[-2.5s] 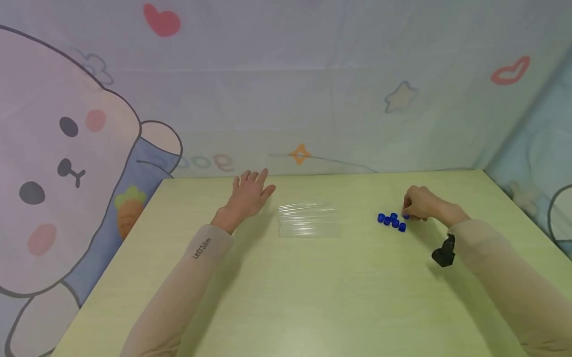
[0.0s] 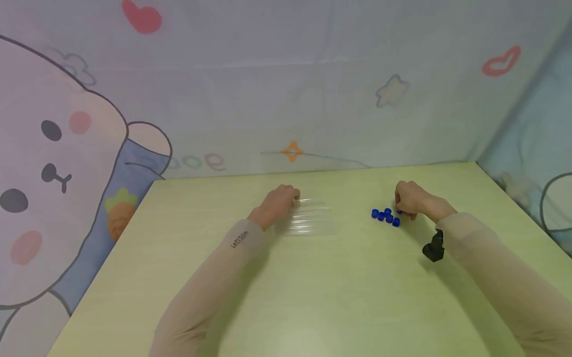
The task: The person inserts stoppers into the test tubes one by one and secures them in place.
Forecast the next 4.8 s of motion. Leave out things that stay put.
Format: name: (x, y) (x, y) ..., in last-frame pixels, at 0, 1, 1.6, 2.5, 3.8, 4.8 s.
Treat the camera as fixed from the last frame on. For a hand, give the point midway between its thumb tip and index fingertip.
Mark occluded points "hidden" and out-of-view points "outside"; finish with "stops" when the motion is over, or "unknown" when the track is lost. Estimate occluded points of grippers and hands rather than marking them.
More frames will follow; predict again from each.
blue stopper: (399, 211) (401, 211) (391, 189) (359, 185) (340, 190) (336, 192)
clear test tube: (299, 201) (296, 196) (296, 196) (304, 194) stops
left hand: (293, 200) (291, 197) (291, 197) (298, 195) (304, 195) (303, 195)
right hand: (387, 206) (388, 207) (382, 190) (353, 186) (336, 190) (333, 192)

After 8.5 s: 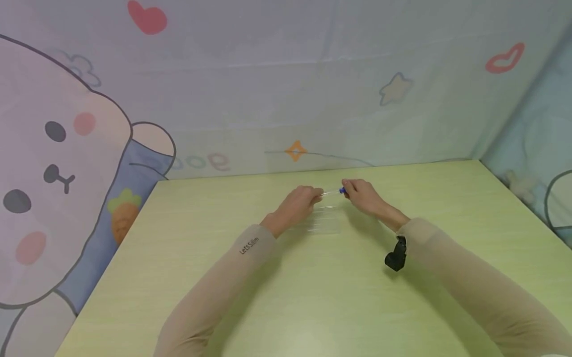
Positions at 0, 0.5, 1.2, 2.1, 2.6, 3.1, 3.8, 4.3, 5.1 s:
blue stopper: (342, 190) (341, 191) (340, 188) (293, 176) (264, 174) (248, 181) (246, 189) (246, 191) (253, 191)
clear test tube: (316, 195) (314, 196) (312, 194) (274, 190) (249, 190) (240, 201) (241, 211) (241, 212) hidden
left hand: (318, 198) (318, 195) (319, 192) (279, 186) (256, 185) (244, 191) (243, 201) (244, 203) (278, 191)
right hand: (341, 189) (339, 189) (338, 188) (366, 192) (378, 203) (381, 209) stops

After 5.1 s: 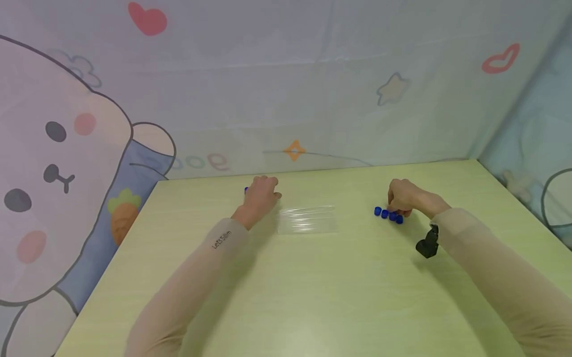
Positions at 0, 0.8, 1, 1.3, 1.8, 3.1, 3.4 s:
blue stopper: (391, 210) (390, 210) (391, 210) (392, 210) (379, 191) (339, 185) (338, 186)
clear test tube: (306, 208) (305, 207) (305, 206) (305, 202) (305, 195) (310, 189) (311, 189)
left hand: (277, 190) (305, 203) (306, 203) (306, 200) (304, 194) (308, 192) (309, 192)
right hand: (379, 208) (380, 208) (380, 209) (381, 209) (371, 190) (337, 186) (336, 187)

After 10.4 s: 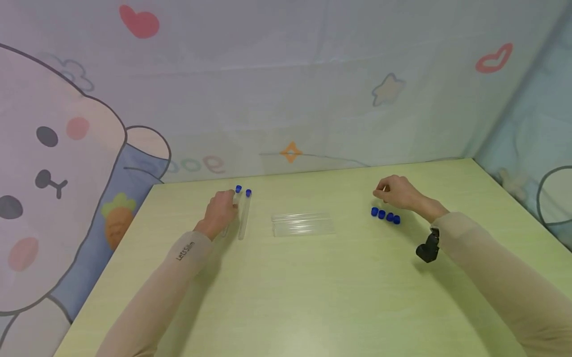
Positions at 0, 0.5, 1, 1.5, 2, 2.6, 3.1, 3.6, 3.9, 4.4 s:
blue stopper: (374, 211) (374, 211) (374, 213) (374, 213) hidden hidden hidden hidden hidden (361, 197)
clear test tube: (300, 214) (300, 214) (300, 214) (300, 214) (300, 214) (300, 214) (301, 214) (302, 212) (301, 204) (302, 198)
left hand: (236, 202) (237, 206) (238, 205) (240, 197) (255, 195) (285, 203) (299, 209) (302, 207) (303, 202) (303, 198)
right hand: (367, 193) (365, 205) (365, 211) (365, 212) (365, 211) (365, 211) (365, 211) (365, 211) (365, 210) (353, 198)

